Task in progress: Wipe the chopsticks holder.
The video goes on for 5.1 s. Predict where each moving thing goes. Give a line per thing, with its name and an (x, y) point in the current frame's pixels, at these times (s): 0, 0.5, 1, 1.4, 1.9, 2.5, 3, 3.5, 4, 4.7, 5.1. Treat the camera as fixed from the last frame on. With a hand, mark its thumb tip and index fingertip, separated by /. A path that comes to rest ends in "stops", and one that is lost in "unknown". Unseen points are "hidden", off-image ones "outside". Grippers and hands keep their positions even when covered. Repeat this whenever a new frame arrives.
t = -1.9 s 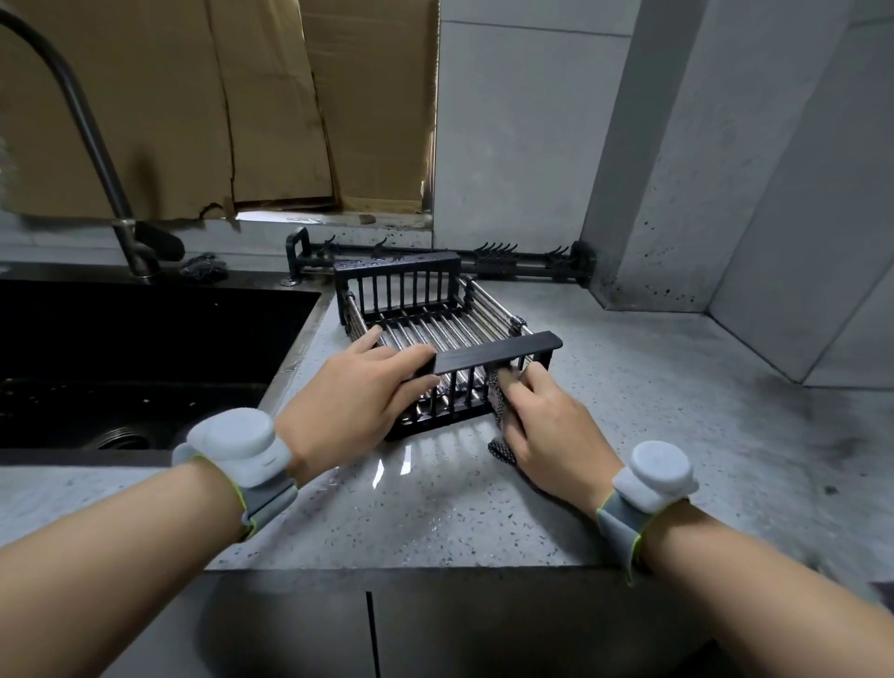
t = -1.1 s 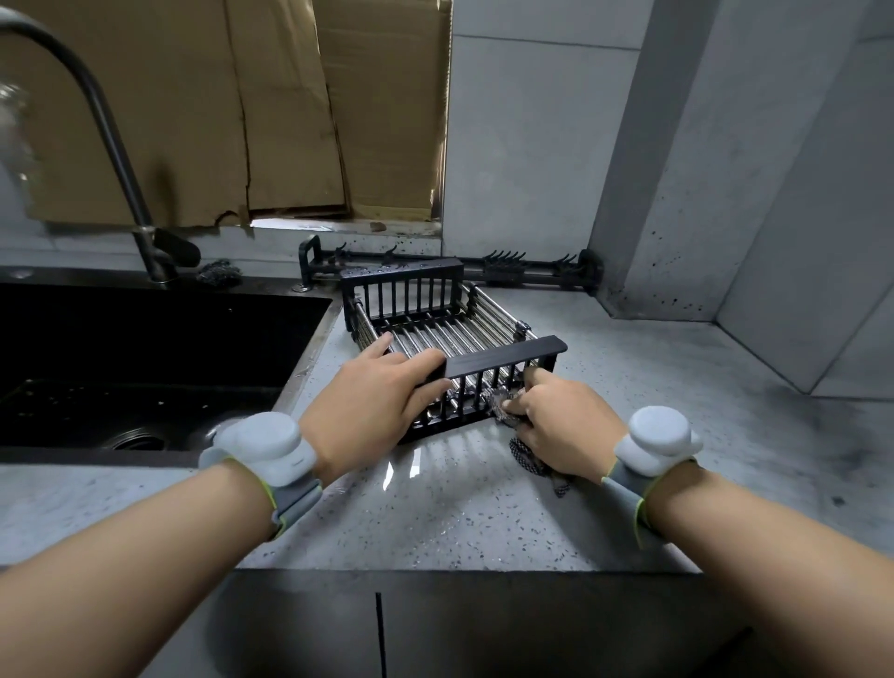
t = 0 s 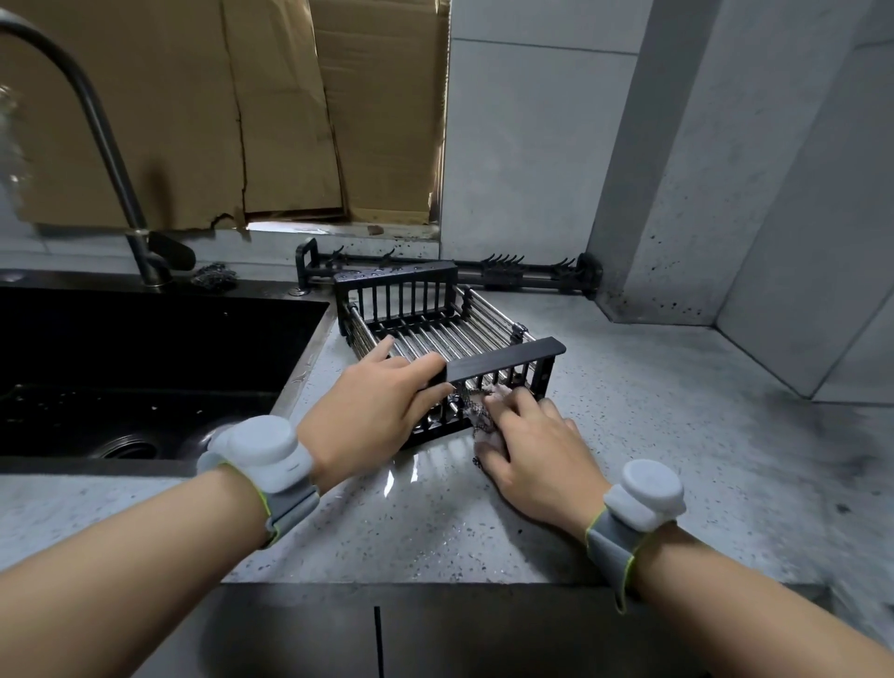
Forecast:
pinkish-gray cleaning cloth: (485, 419) (485, 418) (484, 411) (474, 410) (464, 412) (464, 412) (450, 420) (462, 438) (452, 438) (439, 441) (428, 443)
left hand: (446, 380)/(428, 378) (450, 386)/(432, 381) (451, 386)/(433, 380) (445, 385)/(433, 380) (448, 382)/(433, 382) (418, 421)/(403, 370) (412, 416)/(401, 371) (414, 420)/(410, 375) stops
right hand: (476, 437)/(482, 409) (497, 423)/(486, 402) (491, 417)/(485, 398) (481, 416)/(477, 404) (462, 410)/(467, 402) (467, 416)/(456, 393) (461, 424)/(450, 399) (474, 443)/(451, 423) (472, 444)/(442, 398) (449, 449)/(422, 413) (439, 451)/(421, 430)

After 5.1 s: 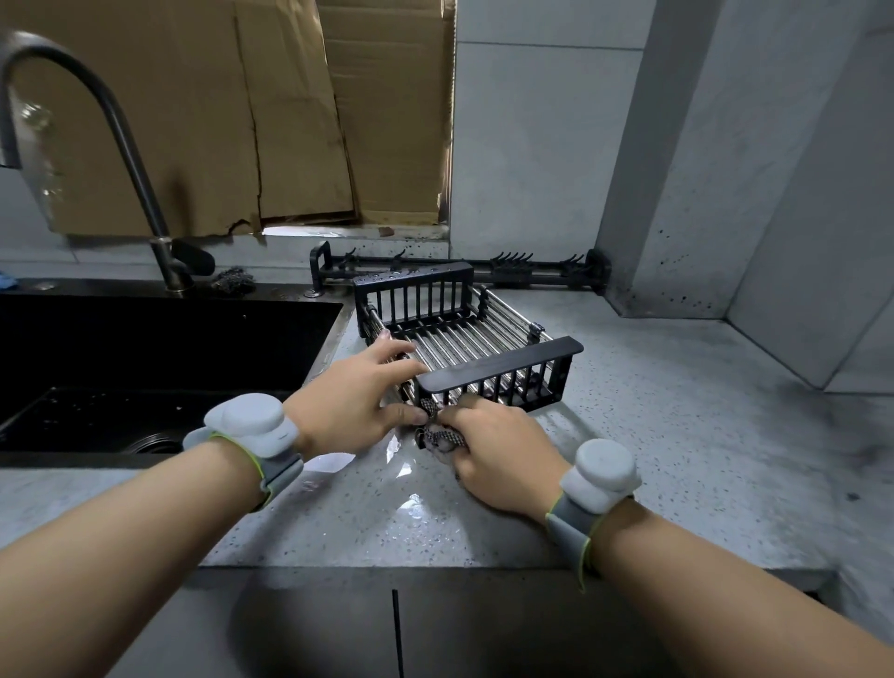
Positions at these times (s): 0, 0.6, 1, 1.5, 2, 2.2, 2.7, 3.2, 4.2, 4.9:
black and steel drain basket: (458, 351) (466, 358) (499, 363) (511, 374) (520, 370) (520, 368) (520, 367) (519, 368) (516, 378) (559, 372)
pinkish-gray cleaning cloth: (441, 435) (601, 403) (696, 393) (628, 355) (495, 398) (494, 399) (497, 407) (494, 411) (544, 419) (528, 418)
left hand: (425, 413)/(427, 373) (528, 425)/(492, 397) (593, 404)/(561, 373) (510, 388)/(475, 403) (479, 398)/(474, 400) (482, 396)/(472, 403) (487, 405)/(474, 399) (436, 395)/(444, 382) (418, 406)/(430, 406) (464, 413)/(480, 411)
right hand: (453, 442)/(435, 423) (618, 380)/(586, 356) (713, 363)/(697, 343) (606, 308)/(598, 298) (501, 381)/(505, 395) (502, 387)/(498, 387) (490, 394)/(507, 401) (489, 400)/(492, 387) (541, 406)/(537, 398) (533, 400)/(511, 389)

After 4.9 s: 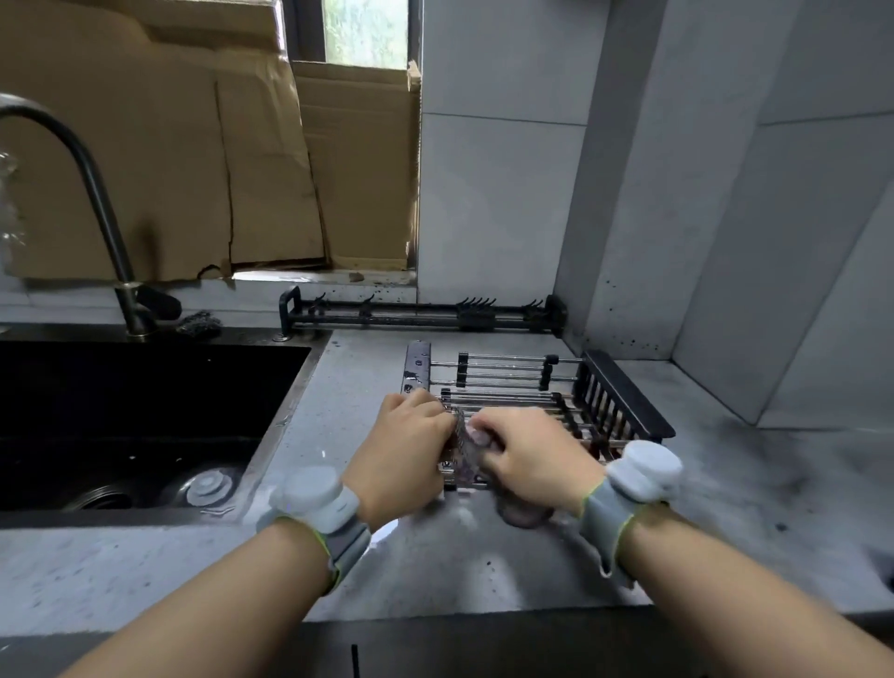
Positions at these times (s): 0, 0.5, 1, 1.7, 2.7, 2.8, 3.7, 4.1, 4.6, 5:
black and steel drain basket: (514, 417) (607, 431) (665, 437) (688, 440) (694, 440) (693, 438) (692, 438) (692, 438) (694, 441) (634, 431)
pinkish-gray cleaning cloth: (486, 461) (643, 470) (714, 487) (657, 469) (659, 477) (670, 477) (775, 497) (782, 500) (797, 478) (583, 469)
left hand: (426, 457)/(441, 456) (527, 458)/(545, 455) (573, 451)/(586, 455) (592, 443)/(609, 452) (595, 445)/(613, 455) (597, 444)/(614, 454) (594, 450)/(613, 457) (600, 442)/(617, 452) (602, 439)/(616, 452) (549, 443)/(563, 446)
right hand: (491, 443)/(470, 433) (664, 463)/(629, 448) (739, 477)/(707, 462) (673, 467)/(647, 438) (663, 455)/(654, 440) (677, 460)/(668, 446) (766, 476)/(736, 455) (779, 474)/(763, 468) (764, 455)/(757, 426) (599, 454)/(593, 446)

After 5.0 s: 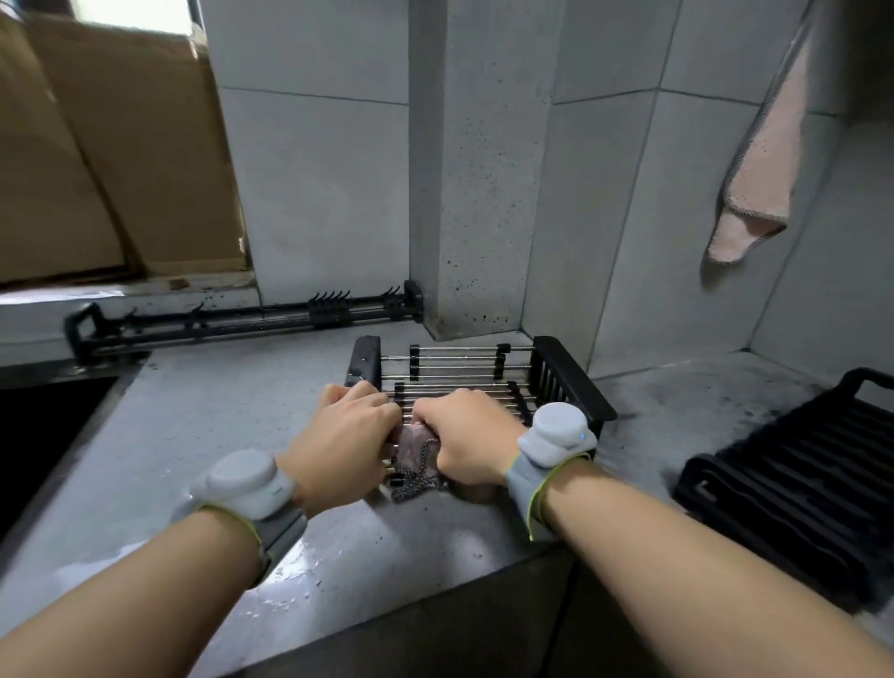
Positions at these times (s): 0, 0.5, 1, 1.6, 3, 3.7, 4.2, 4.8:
black and steel drain basket: (461, 410) (369, 416) (359, 423) (354, 421) (344, 414) (320, 422) (315, 423) (297, 421)
pinkish-gray cleaning cloth: (418, 457) (397, 455) (307, 476) (390, 461) (439, 460) (402, 482) (350, 537) (355, 502)
left hand: (382, 438)/(393, 439) (280, 458)/(294, 456) (256, 460)/(274, 460) (266, 455)/(274, 458) (262, 460)/(273, 459) (281, 479)/(291, 470) (300, 470)/(293, 470) (262, 466)/(251, 470)
right hand: (432, 439)/(426, 432) (415, 443)/(416, 440) (311, 461)/(299, 448) (409, 442)/(407, 440) (469, 449)/(459, 443) (424, 442)/(415, 428) (373, 501)/(340, 486) (355, 454)/(351, 457)

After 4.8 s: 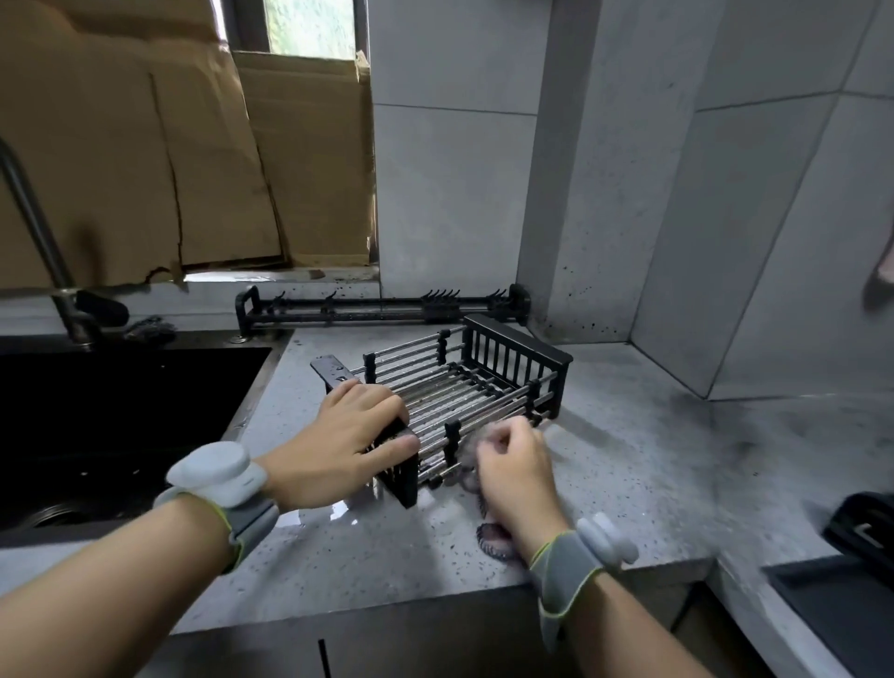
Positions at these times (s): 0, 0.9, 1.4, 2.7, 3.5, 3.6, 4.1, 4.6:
black and steel drain basket: (444, 398) (438, 400) (408, 402) (458, 397) stops
pinkish-gray cleaning cloth: (482, 482) (441, 508) (535, 443) (471, 404) (439, 436) (439, 435) (484, 394) (546, 441)
left hand: (417, 433)/(401, 437) (421, 433)/(404, 433) (477, 436)/(450, 401) (449, 465)/(430, 421) (444, 461)/(424, 427) (444, 459)/(425, 424) (445, 459)/(426, 430) (446, 463)/(424, 435)
right hand: (483, 438)/(480, 440) (444, 489)/(425, 482) (521, 406)/(513, 380) (484, 397)/(462, 376) (453, 422)/(443, 416) (448, 419)/(437, 416) (490, 367)/(476, 338) (535, 405)/(528, 407)

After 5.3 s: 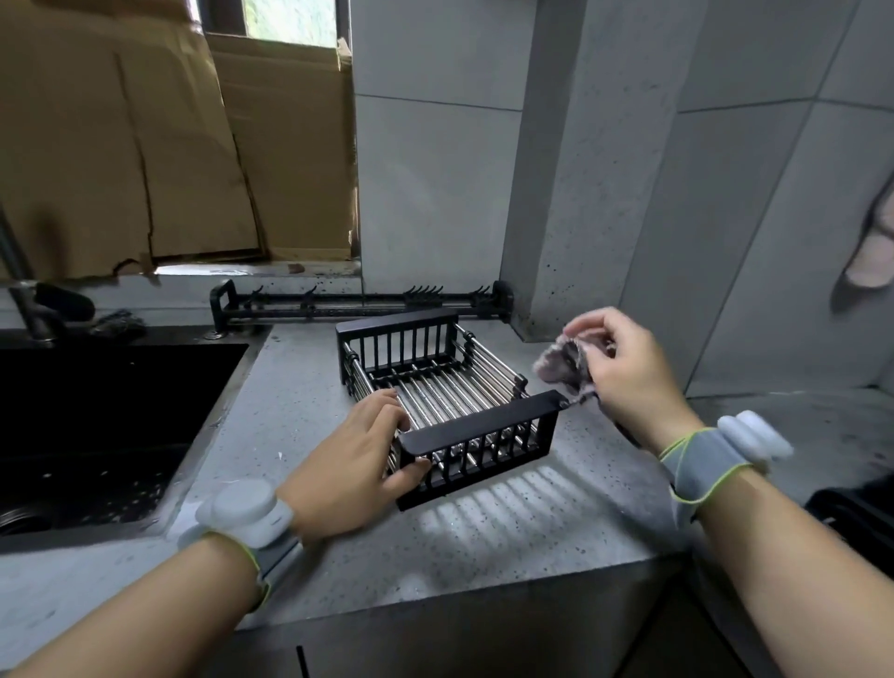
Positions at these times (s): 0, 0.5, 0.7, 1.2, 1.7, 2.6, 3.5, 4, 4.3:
pinkish-gray cleaning cloth: (566, 369) (524, 423) (487, 442) (535, 460) (514, 459) (507, 461) (498, 471) (501, 466) (478, 479)
left hand: (429, 465)/(409, 432) (429, 467)/(410, 432) (433, 468)/(409, 432) (433, 466)/(411, 428) (427, 460)/(403, 437) (427, 461)/(400, 441) (425, 464)/(404, 447) stops
right hand: (582, 343)/(569, 336) (521, 406)/(523, 399) (508, 433)/(487, 427) (557, 442)/(557, 419) (526, 455)/(530, 428) (519, 462)/(514, 453) (511, 470)/(501, 456) (513, 471)/(499, 465) (487, 480)/(480, 462)

